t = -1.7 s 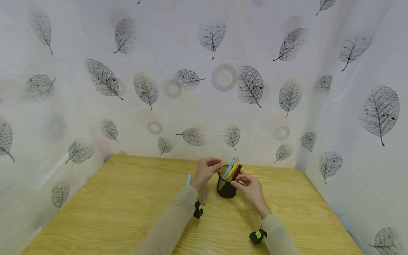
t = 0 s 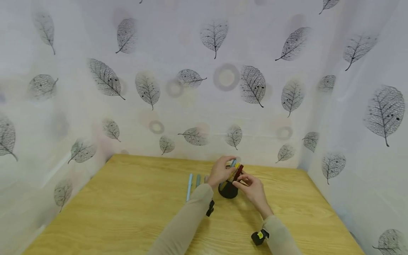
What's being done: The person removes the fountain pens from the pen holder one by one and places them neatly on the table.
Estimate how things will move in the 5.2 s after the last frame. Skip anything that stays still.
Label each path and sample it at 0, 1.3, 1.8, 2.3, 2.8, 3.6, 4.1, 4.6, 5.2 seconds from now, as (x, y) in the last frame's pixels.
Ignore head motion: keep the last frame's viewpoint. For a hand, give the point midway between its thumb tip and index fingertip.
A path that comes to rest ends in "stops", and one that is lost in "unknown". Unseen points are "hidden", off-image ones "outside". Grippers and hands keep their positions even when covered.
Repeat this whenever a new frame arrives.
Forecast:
light blue fountain pen: (231, 168) (226, 174) (227, 175) (227, 175) (225, 168) (221, 164) (215, 161) (206, 166) (201, 169)
left hand: (236, 163) (232, 165) (233, 165) (232, 164) (226, 155) (221, 151) (212, 149) (205, 154) (200, 157)

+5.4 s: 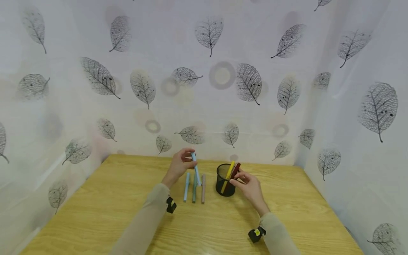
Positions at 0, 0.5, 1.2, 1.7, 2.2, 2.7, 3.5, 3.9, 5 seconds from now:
light blue fountain pen: (196, 169) (190, 174) (182, 180) (178, 185) stops
left hand: (196, 157) (190, 161) (183, 166) (181, 172) (182, 176) stops

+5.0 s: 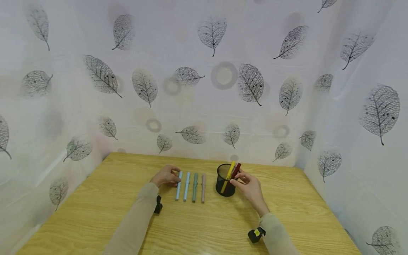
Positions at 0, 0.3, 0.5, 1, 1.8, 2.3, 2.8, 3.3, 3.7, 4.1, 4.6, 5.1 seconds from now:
left hand: (180, 177) (180, 177) (180, 177) (181, 171) (194, 167) (202, 164) (210, 163) (218, 161) (223, 160) (230, 160) (233, 161) (234, 163)

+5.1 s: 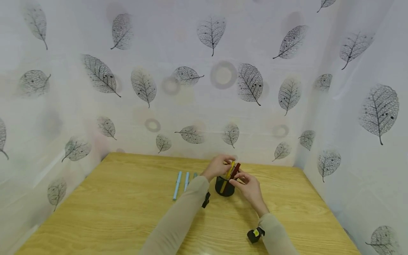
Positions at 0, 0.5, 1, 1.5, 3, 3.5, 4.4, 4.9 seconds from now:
yellow fountain pen: (228, 176) (226, 176) (225, 176) (224, 176) (220, 169) (217, 166) (203, 163) (195, 166)
left hand: (233, 163) (231, 163) (231, 162) (229, 161) (218, 155) (213, 152) (199, 151) (192, 153)

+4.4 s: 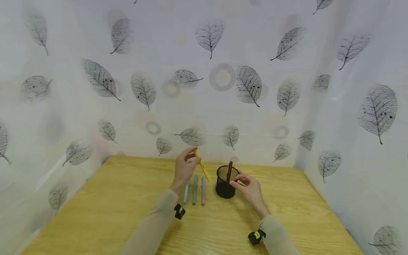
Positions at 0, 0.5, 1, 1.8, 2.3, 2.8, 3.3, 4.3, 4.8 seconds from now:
yellow fountain pen: (203, 165) (195, 168) (188, 168) (179, 175) (176, 177) (172, 181) (170, 185) stops
left hand: (199, 153) (191, 154) (185, 156) (179, 161) (176, 162) (173, 169) (173, 174) (172, 179) (174, 180)

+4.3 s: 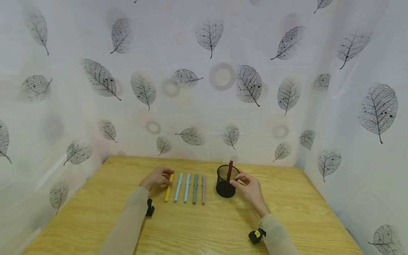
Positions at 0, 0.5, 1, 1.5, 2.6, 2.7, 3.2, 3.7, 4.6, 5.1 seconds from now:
left hand: (173, 179) (174, 179) (174, 179) (174, 178) (175, 170) (177, 169) (186, 168) (197, 171) (211, 166) (218, 166)

